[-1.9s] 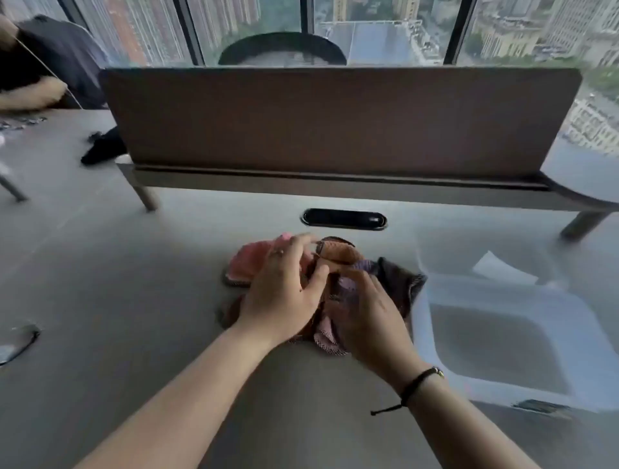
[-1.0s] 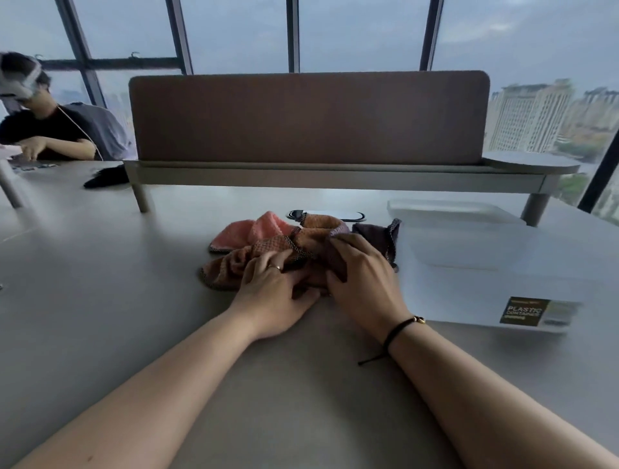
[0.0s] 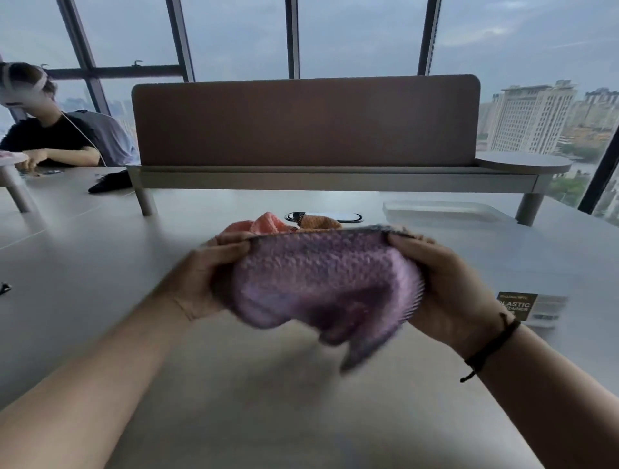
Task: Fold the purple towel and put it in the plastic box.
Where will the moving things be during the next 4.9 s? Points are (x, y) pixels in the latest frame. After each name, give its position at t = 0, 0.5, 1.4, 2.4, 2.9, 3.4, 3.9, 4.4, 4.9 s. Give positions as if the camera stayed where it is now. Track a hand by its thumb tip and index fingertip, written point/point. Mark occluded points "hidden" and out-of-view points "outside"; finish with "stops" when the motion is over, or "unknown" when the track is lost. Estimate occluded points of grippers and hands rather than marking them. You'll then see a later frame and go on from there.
purple towel: (327, 283) (285, 375) (277, 373) (291, 364) (274, 368) (294, 353) (277, 342) (278, 342) (298, 365)
left hand: (262, 244)/(280, 242) (228, 312)/(230, 290) (189, 328)/(197, 316) (213, 336)/(223, 312) (227, 324)/(222, 319) (248, 375)/(268, 354) (194, 363)/(210, 339) (203, 349)/(217, 313) (253, 306)/(239, 281)
right hand: (387, 240)/(358, 236) (349, 296)/(349, 296) (353, 314)/(353, 327) (367, 327)/(353, 323) (305, 446)/(310, 412) (315, 351)/(326, 362) (340, 357)/(326, 339) (350, 370)/(345, 373) (351, 430)/(311, 427)

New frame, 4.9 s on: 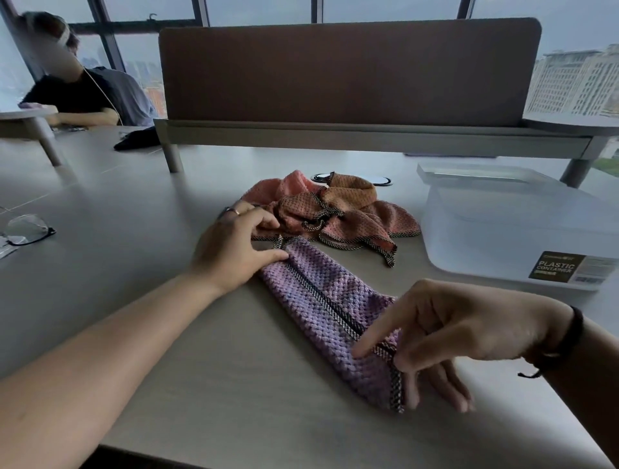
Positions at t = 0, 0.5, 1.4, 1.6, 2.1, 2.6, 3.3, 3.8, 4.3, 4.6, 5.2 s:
purple towel: (331, 314) (356, 313) (364, 366) (364, 376) (364, 381) (364, 377) (365, 354) (360, 342) (361, 346) (361, 346) (362, 332)
left hand: (288, 256)/(275, 231) (331, 286)/(321, 252) (353, 405)/(330, 375) (356, 423)/(324, 425) (355, 446)/(338, 436) outside/(368, 448) (323, 379)/(332, 363) (328, 357)/(330, 341) (349, 378)/(325, 335) (347, 387)/(330, 370) (322, 357)/(333, 347)
right hand: (397, 364)/(357, 359) (384, 323)/(387, 318) (435, 415)/(416, 421) (450, 445)/(419, 458) outside outside (415, 359)/(409, 353) (394, 380)/(405, 334) (397, 414)/(412, 374) (391, 442)/(384, 381) (393, 420)/(397, 371)

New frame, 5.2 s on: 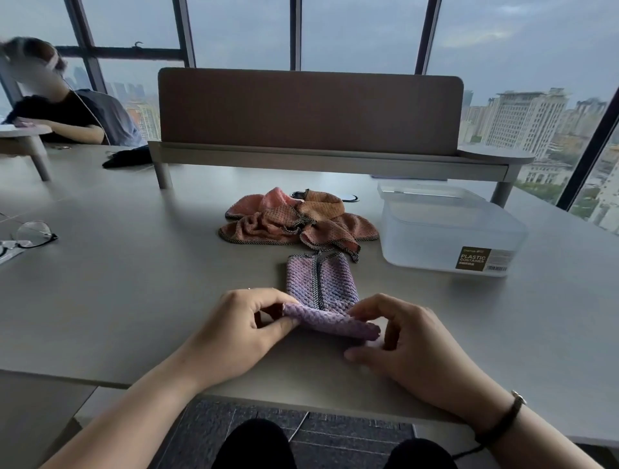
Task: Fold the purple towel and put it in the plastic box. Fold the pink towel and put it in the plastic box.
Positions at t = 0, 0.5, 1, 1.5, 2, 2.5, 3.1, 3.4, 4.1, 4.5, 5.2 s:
purple towel: (325, 298) (321, 289) (322, 289) (320, 286) (320, 278) (318, 277) (329, 272) (381, 222) (401, 224) (399, 222) (402, 220)
pink towel: (338, 233) (338, 233) (338, 233) (338, 233) (338, 233) (338, 233) (338, 233) (338, 233) (338, 233) (338, 233) (338, 216)
left hand: (296, 319)/(304, 310) (296, 273)/(289, 287) (302, 287)/(293, 276) (297, 312)/(316, 283) (301, 262)/(298, 265) (314, 261)/(294, 253) (331, 255)/(320, 239) (377, 202)/(382, 188) (403, 226)/(415, 216) (411, 217)/(415, 214) (317, 244)/(316, 226)
right hand: (347, 357)/(349, 324) (346, 276)/(352, 280) (345, 281)/(352, 271) (346, 303)/(333, 285) (330, 281)/(335, 263) (332, 274)/(336, 249) (350, 282)/(358, 270) (400, 246)/(411, 233) (417, 225)/(423, 236) (410, 218)/(429, 230) (342, 233)/(333, 219)

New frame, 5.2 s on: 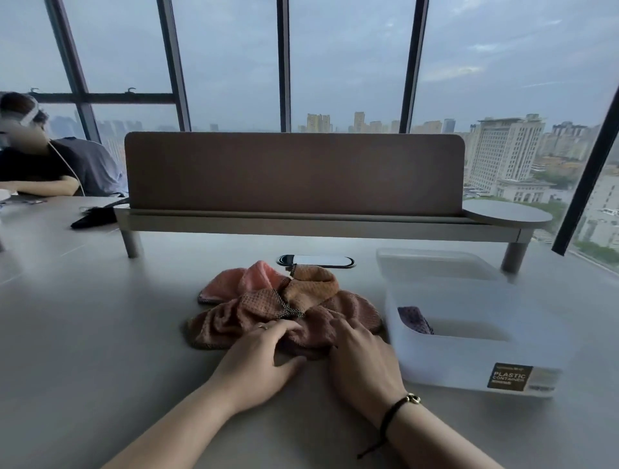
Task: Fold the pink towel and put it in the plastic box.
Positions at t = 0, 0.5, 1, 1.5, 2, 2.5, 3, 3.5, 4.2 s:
pink towel: (331, 321) (295, 338) (294, 339) (281, 402) (291, 445) (287, 449) (290, 452) (296, 458) (300, 452)
left hand: (306, 357)/(304, 327) (282, 328)/(290, 323) (258, 303)/(268, 301) (237, 293)/(259, 292) (255, 348)/(253, 343) (234, 346)/(245, 331) (233, 372)/(234, 356) (231, 402)/(236, 374) (238, 397)/(243, 369)
right hand: (337, 341)/(325, 318) (319, 335)/(330, 339) (344, 323)/(345, 337) (350, 299)/(336, 312) (350, 347)/(338, 354) (380, 349)/(368, 377) (348, 340)/(350, 355) (368, 382)/(351, 385) (373, 370)/(355, 373)

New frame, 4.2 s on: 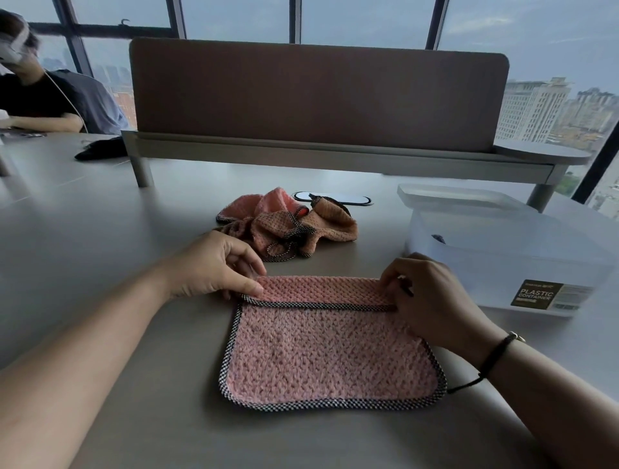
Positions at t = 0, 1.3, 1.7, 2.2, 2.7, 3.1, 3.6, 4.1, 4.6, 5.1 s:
pink towel: (331, 341) (325, 333) (322, 323) (320, 308) (313, 330) (337, 339) (361, 347) (366, 347) (356, 336) (351, 334)
left hand: (267, 296)/(268, 276) (320, 380)/(310, 357) (296, 337)/(307, 329) (273, 314)/(270, 295) (281, 342)/(280, 332) (310, 317)/(322, 297) (346, 367)/(354, 288) (362, 352)/(362, 275) (351, 323)/(341, 262) (335, 313)/(338, 280)
right hand: (398, 284)/(379, 287) (323, 389)/(330, 376) (340, 376)/(333, 342) (364, 306)/(365, 291) (339, 317)/(378, 320) (340, 367)/(344, 276) (381, 383)/(363, 282) (421, 375)/(362, 354) (418, 427)/(375, 388) (397, 382)/(381, 372)

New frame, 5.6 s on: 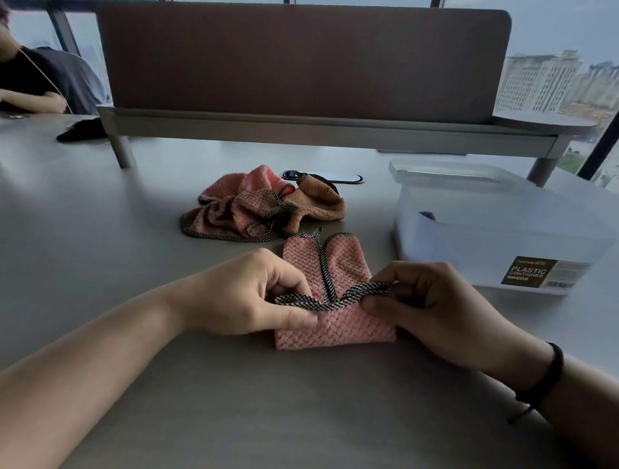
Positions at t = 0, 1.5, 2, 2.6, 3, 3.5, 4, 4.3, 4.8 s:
pink towel: (332, 298) (332, 277) (335, 277) (335, 281) (337, 279) (342, 274) (342, 273) (341, 281) (360, 246)
left hand: (318, 326)/(310, 324) (306, 319)/(317, 291) (312, 308)/(299, 298) (321, 281)/(302, 261) (323, 313)/(332, 279) (311, 276)/(315, 260) (323, 262)/(309, 241) (319, 268)/(307, 261) (362, 206)/(339, 202)
right hand: (366, 305)/(361, 304) (362, 298)/(355, 295) (365, 300)/(369, 289) (353, 284)/(369, 263) (348, 328)/(340, 278) (360, 296)/(363, 262) (357, 262)/(371, 252) (358, 272)/(380, 279) (378, 260)/(394, 243)

